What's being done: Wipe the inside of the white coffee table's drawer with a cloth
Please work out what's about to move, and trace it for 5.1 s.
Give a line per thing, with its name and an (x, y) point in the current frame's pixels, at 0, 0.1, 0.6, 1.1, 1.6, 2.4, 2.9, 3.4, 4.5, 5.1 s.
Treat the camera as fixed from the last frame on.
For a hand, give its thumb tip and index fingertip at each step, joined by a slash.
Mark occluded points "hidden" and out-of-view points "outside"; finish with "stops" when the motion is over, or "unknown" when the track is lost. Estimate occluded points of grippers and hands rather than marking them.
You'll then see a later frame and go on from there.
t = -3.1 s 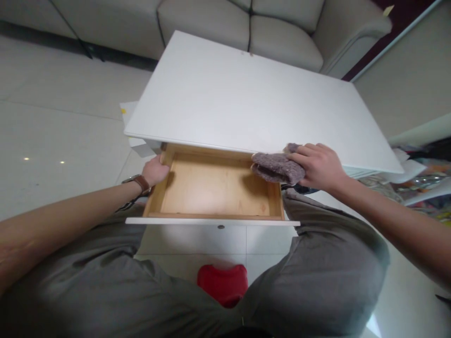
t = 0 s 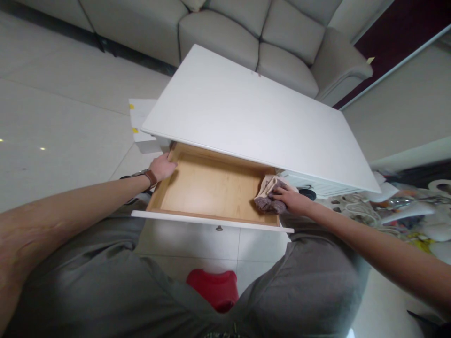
brown and beige patterned cloth: (271, 194) (271, 189) (264, 182) (264, 201) (269, 209) (268, 200) (263, 182) (263, 206) (244, 179) (195, 168)
right hand: (282, 207)/(271, 199) (283, 201)/(272, 190) (272, 189)/(268, 184) (274, 203)/(271, 198) (280, 214)/(277, 212) (268, 210)/(263, 209) (263, 178)/(261, 178) (266, 209)/(264, 207) (235, 182)/(240, 173) (184, 177)/(183, 164)

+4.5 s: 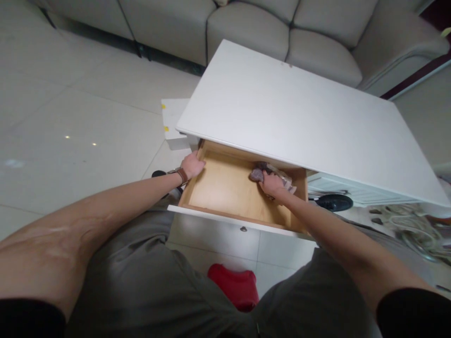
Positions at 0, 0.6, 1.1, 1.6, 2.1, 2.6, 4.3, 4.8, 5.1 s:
brown and beige patterned cloth: (268, 178) (220, 165) (278, 177) (276, 181) stops
right hand: (259, 181)/(264, 172) (209, 174)/(209, 161) (270, 185)/(275, 173) (266, 191)/(274, 178) (263, 193)/(275, 178) (260, 194)/(273, 178) (259, 193)/(270, 177) unknown

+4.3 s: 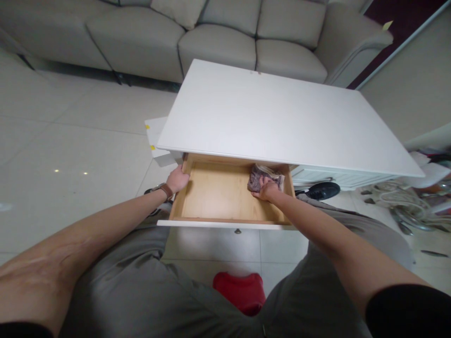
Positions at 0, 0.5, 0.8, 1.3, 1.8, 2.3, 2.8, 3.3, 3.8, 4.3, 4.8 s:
brown and beige patterned cloth: (264, 179) (264, 180) (264, 180) (265, 181) (250, 181) (205, 183) (206, 195) (202, 197) (209, 189) (261, 196) (235, 200)

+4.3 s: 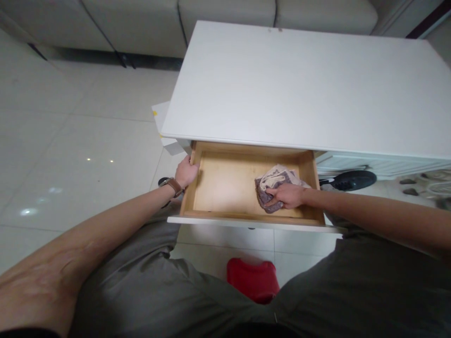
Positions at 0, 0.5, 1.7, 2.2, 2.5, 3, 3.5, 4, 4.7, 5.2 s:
brown and beige patterned cloth: (278, 188) (249, 191) (287, 174) (290, 196) (290, 195) (287, 194) (274, 190) (249, 190) (212, 188) (215, 187)
right hand: (281, 205)/(266, 207) (248, 207)/(236, 210) (285, 185)/(278, 178) (307, 213)/(304, 213) (302, 209)/(299, 212) (295, 208)/(289, 212) (278, 204)/(271, 205) (254, 205)/(249, 209) (213, 202)/(205, 201) (219, 204)/(211, 202)

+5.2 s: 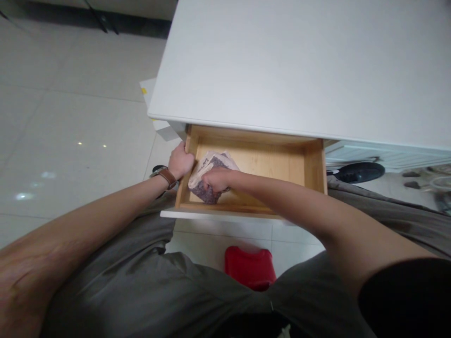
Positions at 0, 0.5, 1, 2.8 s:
brown and beige patterned cloth: (212, 177) (234, 178) (226, 174) (201, 152)
right hand: (217, 195)/(208, 193) (229, 197)/(226, 190) (210, 186)/(211, 179) (196, 145)/(197, 134)

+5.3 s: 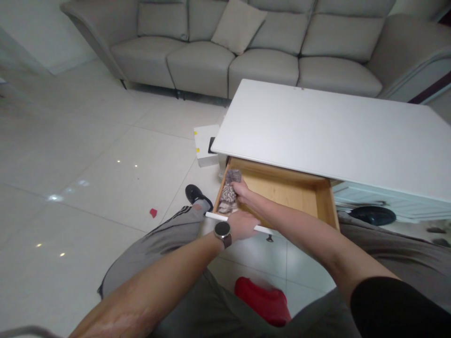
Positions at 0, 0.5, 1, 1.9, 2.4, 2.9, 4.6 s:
brown and beige patterned cloth: (230, 191) (256, 176) (299, 193) (324, 206) (328, 195) (329, 220) (271, 220)
left hand: (258, 232)/(257, 230) (257, 229)/(257, 228) (263, 230)/(268, 225) (278, 237)/(290, 237) (278, 237)/(287, 238) (277, 236)/(281, 237) (250, 228)/(248, 225)
right hand: (233, 182)/(234, 173) (271, 171)/(271, 167) (313, 187)/(310, 186) (326, 219)/(315, 214) (308, 202)/(304, 198) (318, 221)/(319, 219) (273, 224)/(264, 221)

